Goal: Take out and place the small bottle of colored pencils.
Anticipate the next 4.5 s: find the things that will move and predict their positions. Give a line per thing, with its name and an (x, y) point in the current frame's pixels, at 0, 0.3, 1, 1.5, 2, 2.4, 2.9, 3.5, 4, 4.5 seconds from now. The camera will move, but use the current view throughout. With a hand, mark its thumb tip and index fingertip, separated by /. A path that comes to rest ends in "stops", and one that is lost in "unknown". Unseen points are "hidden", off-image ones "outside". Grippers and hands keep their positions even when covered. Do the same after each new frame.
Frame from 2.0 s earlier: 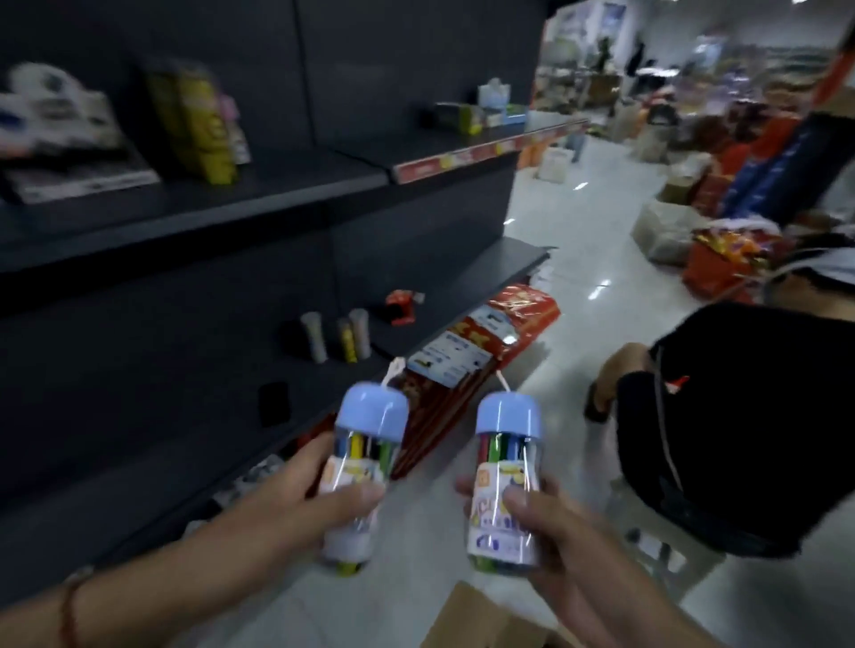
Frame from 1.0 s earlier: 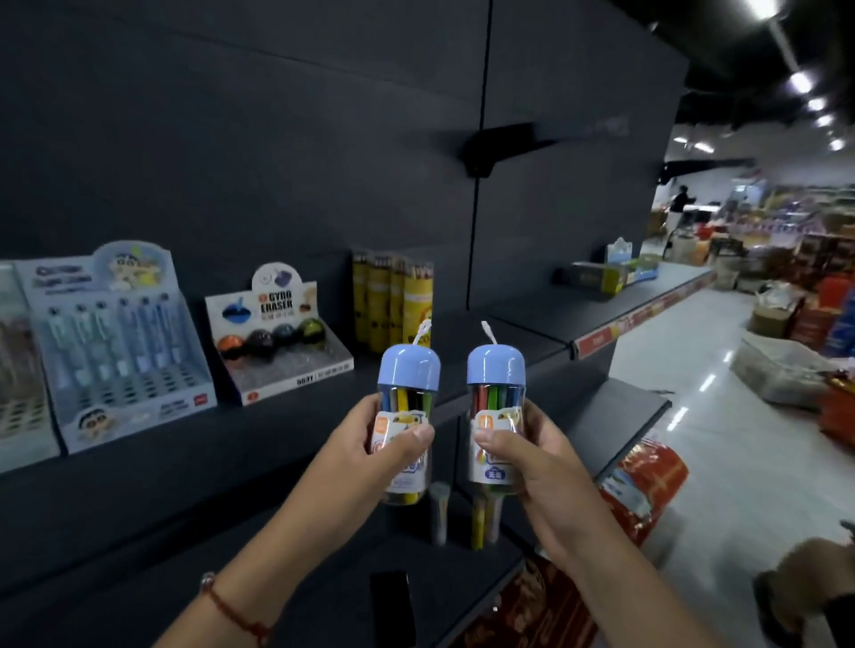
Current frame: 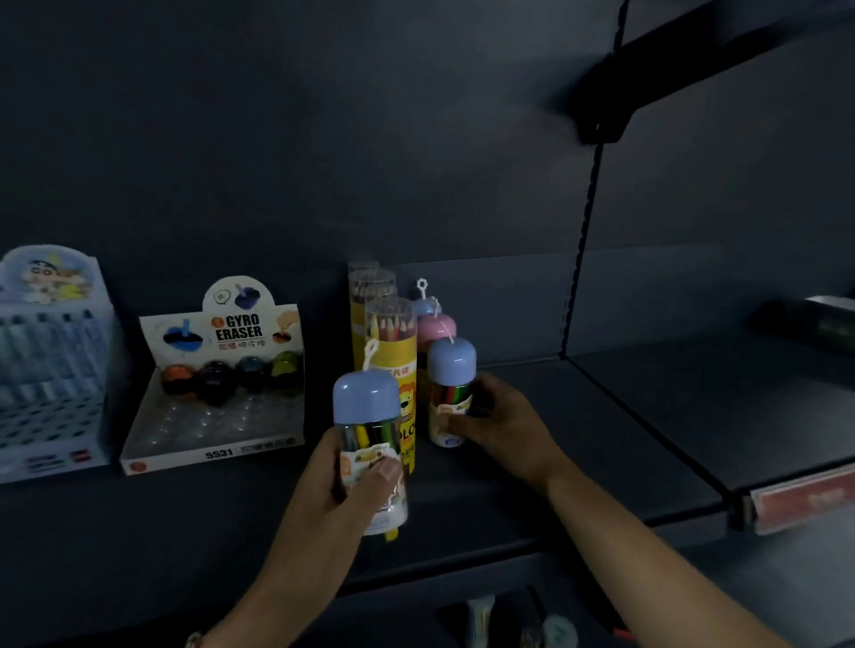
small blue-capped pencil bottle: (370, 452) (407, 479) (519, 421) (476, 346) (459, 323) stops
left hand: (394, 473)/(394, 419) (425, 493)/(426, 444) (508, 514)/(506, 426) (493, 567)/(492, 522) (491, 574)/(493, 520) outside/(522, 640) unknown
right hand: (443, 424)/(446, 390) (444, 412)/(461, 363) (501, 469)/(514, 416) (471, 391)/(471, 354) (479, 373)/(495, 334) outside/(598, 599) unknown

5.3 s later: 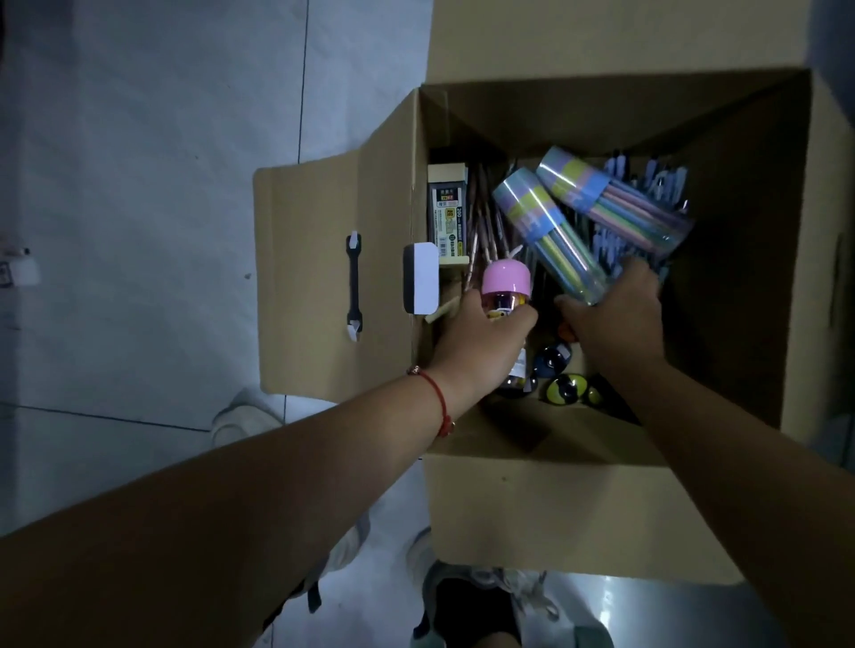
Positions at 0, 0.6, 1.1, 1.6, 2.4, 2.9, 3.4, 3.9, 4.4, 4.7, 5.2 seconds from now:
small pink-capped pencil bottle: (508, 325) (553, 598) hidden hidden hidden hidden hidden hidden hidden hidden hidden
long clear tube of pastel pencils: (552, 236) (686, 391) hidden hidden hidden hidden hidden hidden hidden hidden hidden
left hand: (534, 311)/(512, 310) (599, 421)/(565, 408) unknown
right hand: (557, 299)/(614, 265) (700, 432)/(704, 436) unknown

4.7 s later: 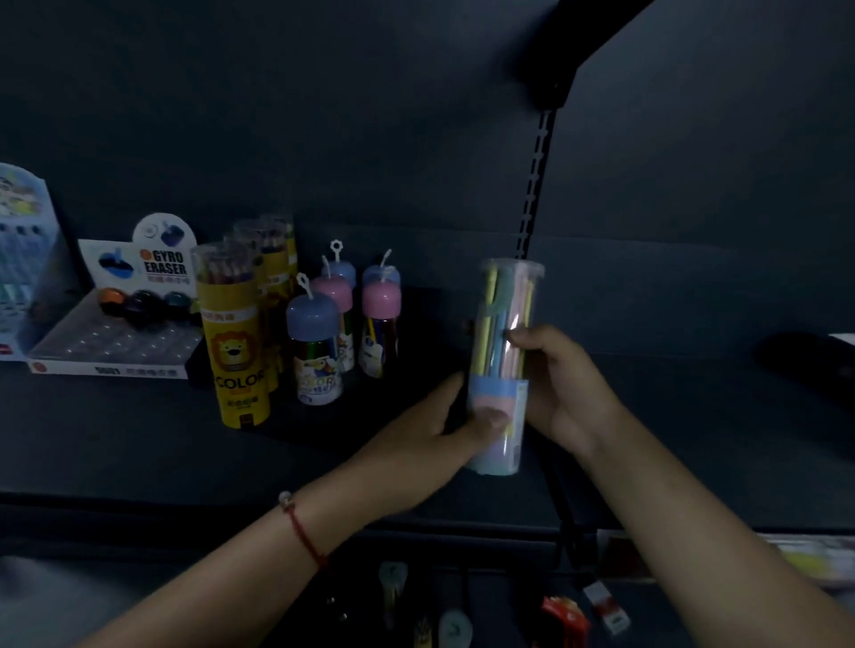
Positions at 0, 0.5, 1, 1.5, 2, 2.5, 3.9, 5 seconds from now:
long clear tube of pastel pencils: (502, 366) (482, 337) (431, 292) (422, 294) stops
left hand: (503, 407)/(497, 361) (483, 423)/(465, 351) (431, 474)/(437, 453) (407, 543)/(441, 506) outside unknown
right hand: (499, 339)/(469, 327) (461, 345)/(470, 321) (421, 310)/(433, 283) (442, 378)/(463, 349) outside unknown

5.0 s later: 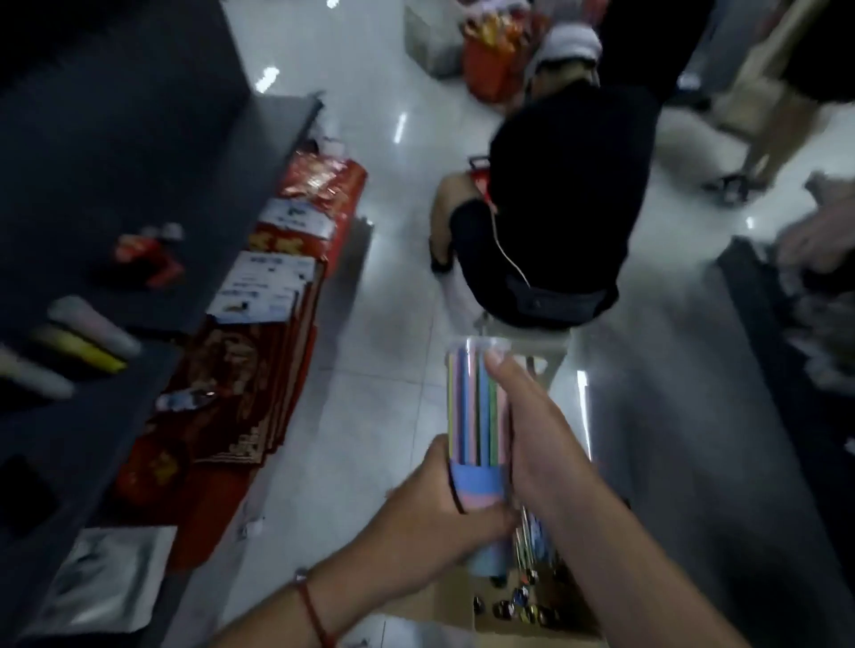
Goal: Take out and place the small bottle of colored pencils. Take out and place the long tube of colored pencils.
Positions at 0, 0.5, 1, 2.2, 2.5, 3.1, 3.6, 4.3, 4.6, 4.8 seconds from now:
long clear tube of pastel pencils: (480, 454) outside outside outside outside outside hidden hidden hidden hidden
left hand: (524, 515)/(498, 438) outside outside outside outside outside (225, 452)/(236, 442) (491, 560)/(487, 550) (518, 557)/(510, 559) (523, 555)/(514, 561)
right hand: (483, 361)/(460, 359) outside outside outside outside outside (344, 503)/(344, 513) (547, 621)/(552, 601) (544, 588)/(542, 576) (532, 572)/(534, 566)

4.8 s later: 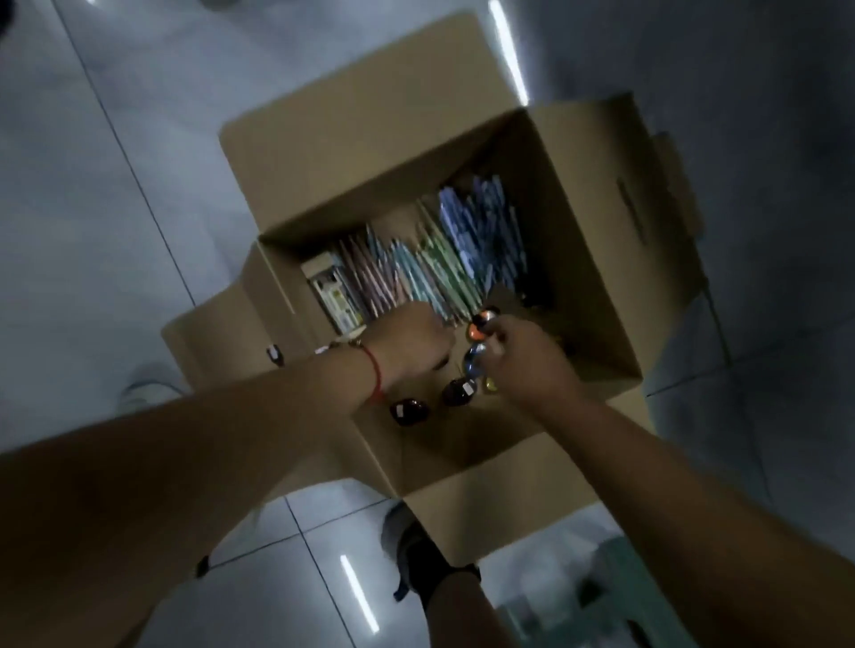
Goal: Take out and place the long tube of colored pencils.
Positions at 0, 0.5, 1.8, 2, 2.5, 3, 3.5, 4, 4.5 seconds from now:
bunch of light blue pens: hidden (464, 242) (432, 249) (418, 277) hidden hidden hidden hidden hidden
light blue pen: hidden hidden (500, 244) (535, 233) hidden hidden hidden hidden hidden
left hand: (447, 331)/(434, 349) (455, 340)/(448, 326) (449, 261)/(448, 290) (437, 295)/(457, 295) unknown
right hand: (478, 352)/(481, 332) (487, 335)/(494, 314) (486, 267)/(488, 285) (512, 282)/(508, 278) unknown

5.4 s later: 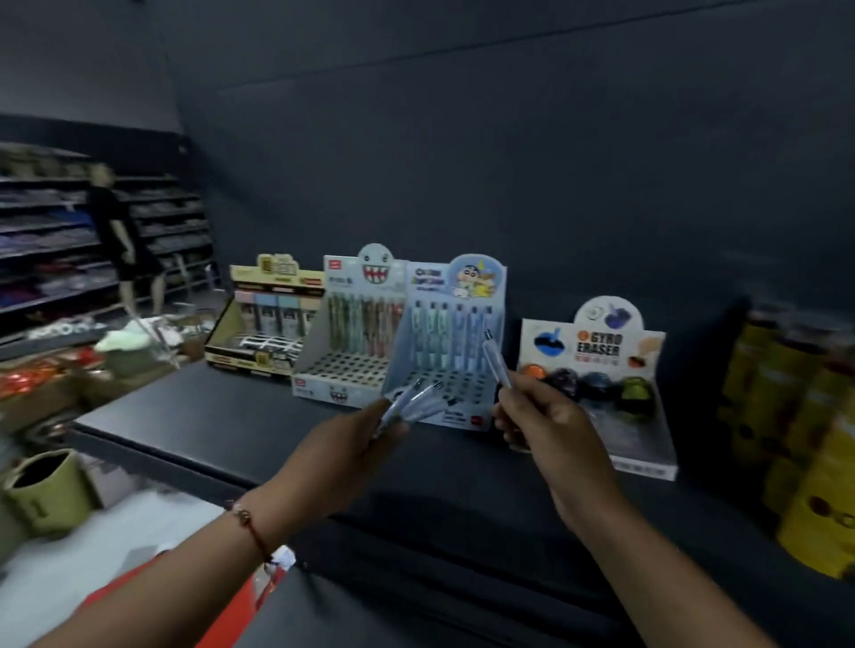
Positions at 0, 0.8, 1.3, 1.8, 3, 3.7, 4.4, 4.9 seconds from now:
bunch of light blue pens: (405, 408) (396, 334) (390, 329) (382, 327) (393, 343) (384, 337) (387, 338) (380, 328)
light blue pen: (500, 371) (446, 323) (445, 334) stops
light blue pen: hidden hidden hidden hidden (391, 330) (431, 368) (467, 328) (463, 338)
left hand: (412, 426)/(398, 413) (391, 347)/(403, 342) (386, 337)/(395, 349) (390, 341)/(398, 330) (390, 349)/(403, 346) (386, 348)/(400, 359) (388, 346)/(403, 354) (381, 340)/(393, 348)
right hand: (504, 389)/(492, 378) (447, 326)/(453, 318) (451, 341)/(455, 335) (451, 357)/(450, 343) (371, 334)/(398, 348) (432, 332)/(438, 334) (457, 321)/(462, 312) (462, 333)/(468, 327)

